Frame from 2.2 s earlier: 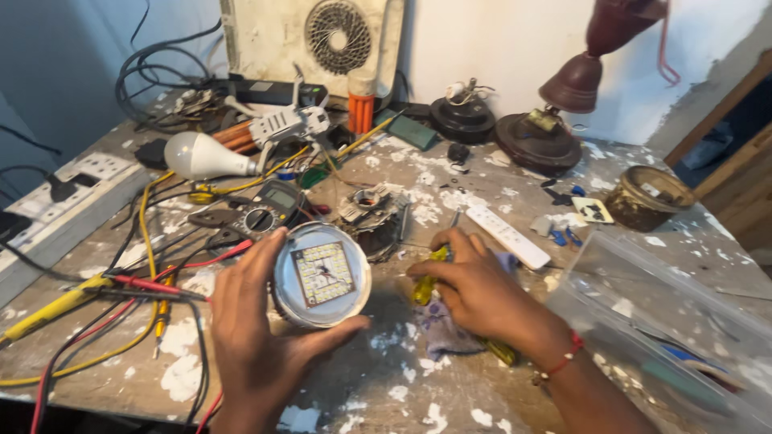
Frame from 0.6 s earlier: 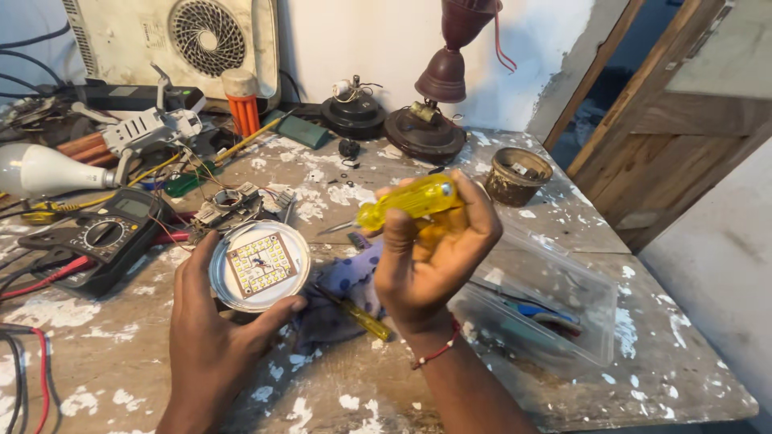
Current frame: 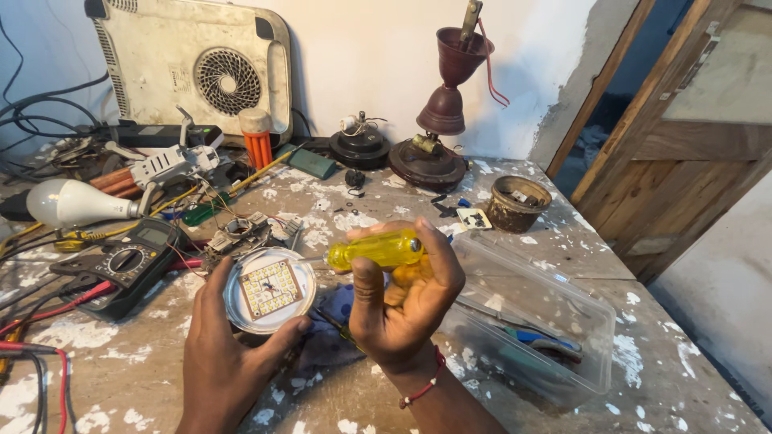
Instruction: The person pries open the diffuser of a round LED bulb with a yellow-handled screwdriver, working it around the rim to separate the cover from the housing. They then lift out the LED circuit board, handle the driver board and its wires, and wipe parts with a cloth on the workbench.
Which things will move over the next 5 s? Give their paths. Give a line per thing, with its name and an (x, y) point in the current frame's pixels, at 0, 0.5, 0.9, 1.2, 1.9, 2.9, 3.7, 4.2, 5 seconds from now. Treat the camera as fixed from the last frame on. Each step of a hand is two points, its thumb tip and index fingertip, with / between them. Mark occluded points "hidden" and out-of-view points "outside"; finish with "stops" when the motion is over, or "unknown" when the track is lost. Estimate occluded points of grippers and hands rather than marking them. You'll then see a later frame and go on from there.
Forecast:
round LED bulb with exposed circuit board: (270, 291) (272, 295) (268, 294) (257, 293) (254, 292) (262, 296) (252, 293) stops
large yellow-handled screwdriver: (359, 253) (367, 248) (347, 244) (365, 244) (354, 246) (352, 247) (314, 237) (324, 227) (289, 235)
left hand: (303, 323)/(223, 260) (307, 330)/(226, 262) (305, 329)/(221, 263) (295, 325)/(209, 263) (293, 324)/(208, 264) (296, 331)/(221, 263) (288, 328)/(212, 261) (285, 321)/(207, 262) (288, 323)/(213, 261)
right hand: (355, 264)/(422, 221) (378, 242)/(432, 197) (335, 247)/(433, 177) (350, 238)/(448, 183) (340, 241)/(423, 174) (346, 253)/(406, 183) (328, 240)/(327, 163) (341, 229)/(342, 161) (304, 249)/(288, 178)

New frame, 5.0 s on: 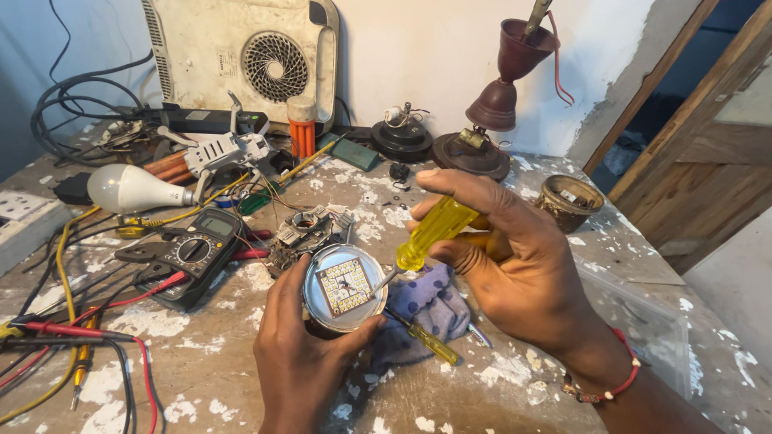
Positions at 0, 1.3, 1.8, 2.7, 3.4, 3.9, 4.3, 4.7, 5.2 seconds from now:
round LED bulb with exposed circuit board: (343, 287) (334, 286) (329, 284) (332, 286) (317, 283) (322, 285) (330, 287) (330, 288) (341, 292)
large yellow-handled screwdriver: (425, 240) (452, 253) (432, 240) (419, 249) (420, 257) (420, 265) (424, 260) (422, 264) (420, 271)
left hand: (375, 322)/(303, 258) (369, 316)/(290, 258) (365, 312)/(284, 258) (367, 315)/(288, 259) (353, 310)/(272, 261) (359, 314)/(278, 262) (365, 318)/(287, 262) (367, 318)/(288, 262) (372, 324)/(300, 262)
right hand: (434, 254)/(430, 182) (456, 234)/(474, 227) (443, 233)/(441, 217) (437, 246)/(442, 227) (436, 291)/(409, 218) (442, 299)/(409, 253) (429, 268)/(408, 210) (458, 272)/(411, 235) (427, 289)/(404, 236)

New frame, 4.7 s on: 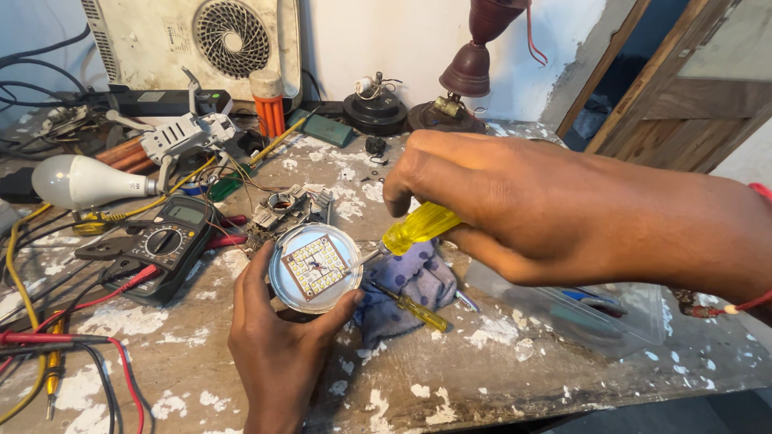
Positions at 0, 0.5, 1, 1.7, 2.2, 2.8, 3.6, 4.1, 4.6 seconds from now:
large yellow-handled screwdriver: (410, 231) (408, 240) (421, 237) (427, 241) (430, 233) (434, 225) (441, 239) (432, 230) (422, 228)
right hand: (447, 237)/(396, 201) (417, 257)/(388, 205) (449, 267)/(411, 197) (448, 270)/(408, 197) (445, 238)/(413, 167) (444, 203)/(427, 143) (430, 241)/(421, 163) (425, 250)/(413, 161) (437, 246)/(424, 163)

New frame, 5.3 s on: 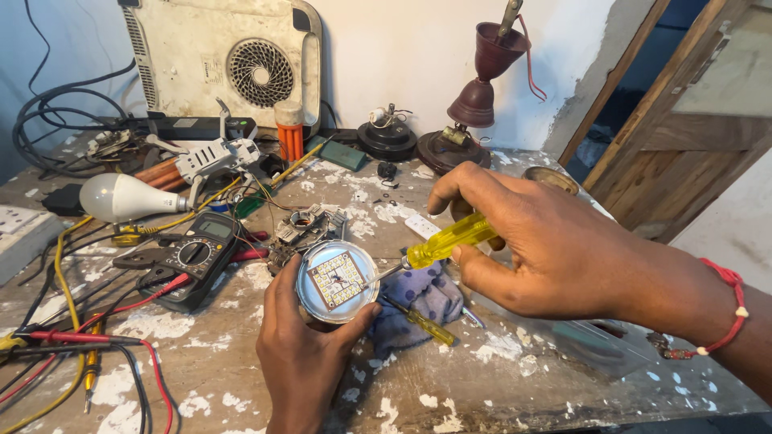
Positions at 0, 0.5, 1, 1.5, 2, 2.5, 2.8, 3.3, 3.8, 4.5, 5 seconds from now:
round LED bulb with exposed circuit board: (337, 281) (338, 280) (339, 280) (336, 280) (334, 280) (338, 282) (340, 281) (341, 284) (338, 287) (214, 328) (216, 322)
large yellow-handled screwdriver: (437, 247) (439, 250) (436, 252) (437, 256) (475, 199) (412, 262) (418, 268) hidden hidden (410, 271) (410, 271)
left hand: (372, 309)/(292, 260) (374, 308)/(294, 258) (373, 306)/(295, 256) (373, 307)/(293, 257) (371, 307)/(289, 259) (372, 307)/(291, 258) (374, 309)/(296, 259) (372, 313)/(301, 257) (372, 316)/(294, 260) (242, 362)/(181, 297) (247, 358)/(192, 290)
right hand: (455, 259)/(439, 200) (460, 265)/(452, 190) (443, 269)/(419, 184) (458, 270)/(430, 202) (490, 210)/(488, 183) (416, 274)/(423, 259) (400, 275)/(405, 258) (370, 292)/(376, 286) (377, 290)/(382, 286) (314, 333)/(318, 318) (308, 331)/(307, 318)

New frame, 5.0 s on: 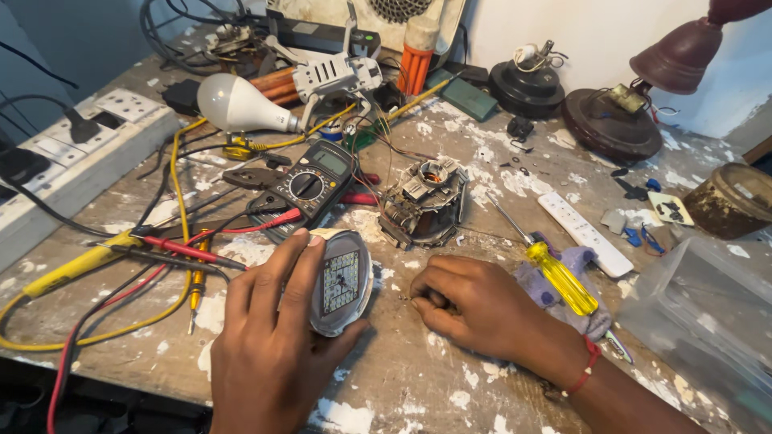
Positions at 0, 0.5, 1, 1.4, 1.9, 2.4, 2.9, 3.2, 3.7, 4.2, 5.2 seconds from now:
large yellow-handled screwdriver: (550, 266) (550, 266) (550, 261) (584, 220) (448, 264) (442, 271) (493, 304) (490, 322) (493, 317) (492, 312) (500, 292)
left hand: (357, 328)/(318, 242) (359, 330)/(314, 239) (365, 336)/(321, 241) (320, 306)/(295, 244) (312, 294)/(293, 251) (317, 287)/(298, 237) (329, 283)/(295, 239) (333, 281)/(299, 231) (334, 280)/(302, 230) (332, 279)/(301, 232) (324, 281)/(300, 227)
right hand: (422, 311)/(423, 295) (453, 283)/(447, 267) (547, 276)/(568, 264) (570, 229)/(598, 212) (442, 280)/(461, 247) (437, 289)/(453, 256) (485, 309)/(513, 282) (487, 325)/(514, 298) (490, 318)/(518, 291) (488, 317)/(514, 291) (503, 325)/(515, 274)

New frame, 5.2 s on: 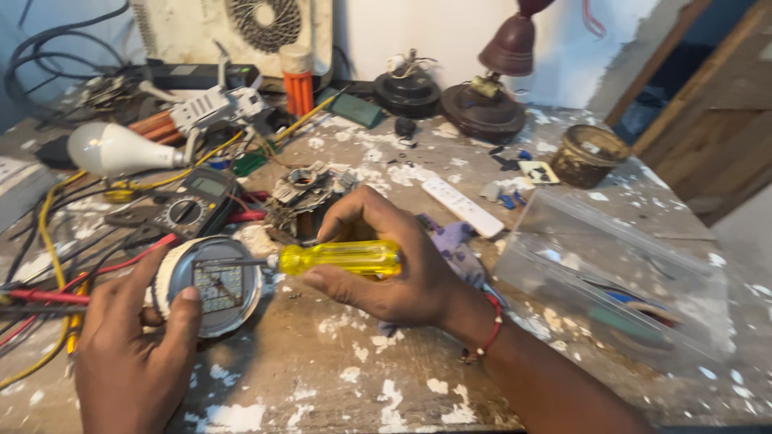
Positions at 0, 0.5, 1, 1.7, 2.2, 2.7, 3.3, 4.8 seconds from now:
large yellow-handled screwdriver: (317, 259) (313, 253) (334, 246) (339, 235) (339, 240) (333, 235) (339, 238) (339, 232)
left hand: (192, 292)/(159, 247) (174, 293)/(143, 251) (195, 291)/(166, 251) (206, 281)/(170, 240) (205, 281)/(177, 243) stops
right hand: (318, 284)/(330, 241) (326, 279)/(336, 234) (341, 262)/(348, 234) (350, 252)/(348, 228) (353, 241)/(354, 216) (355, 252)/(355, 197) (363, 246)/(354, 178) (364, 215)/(369, 183)

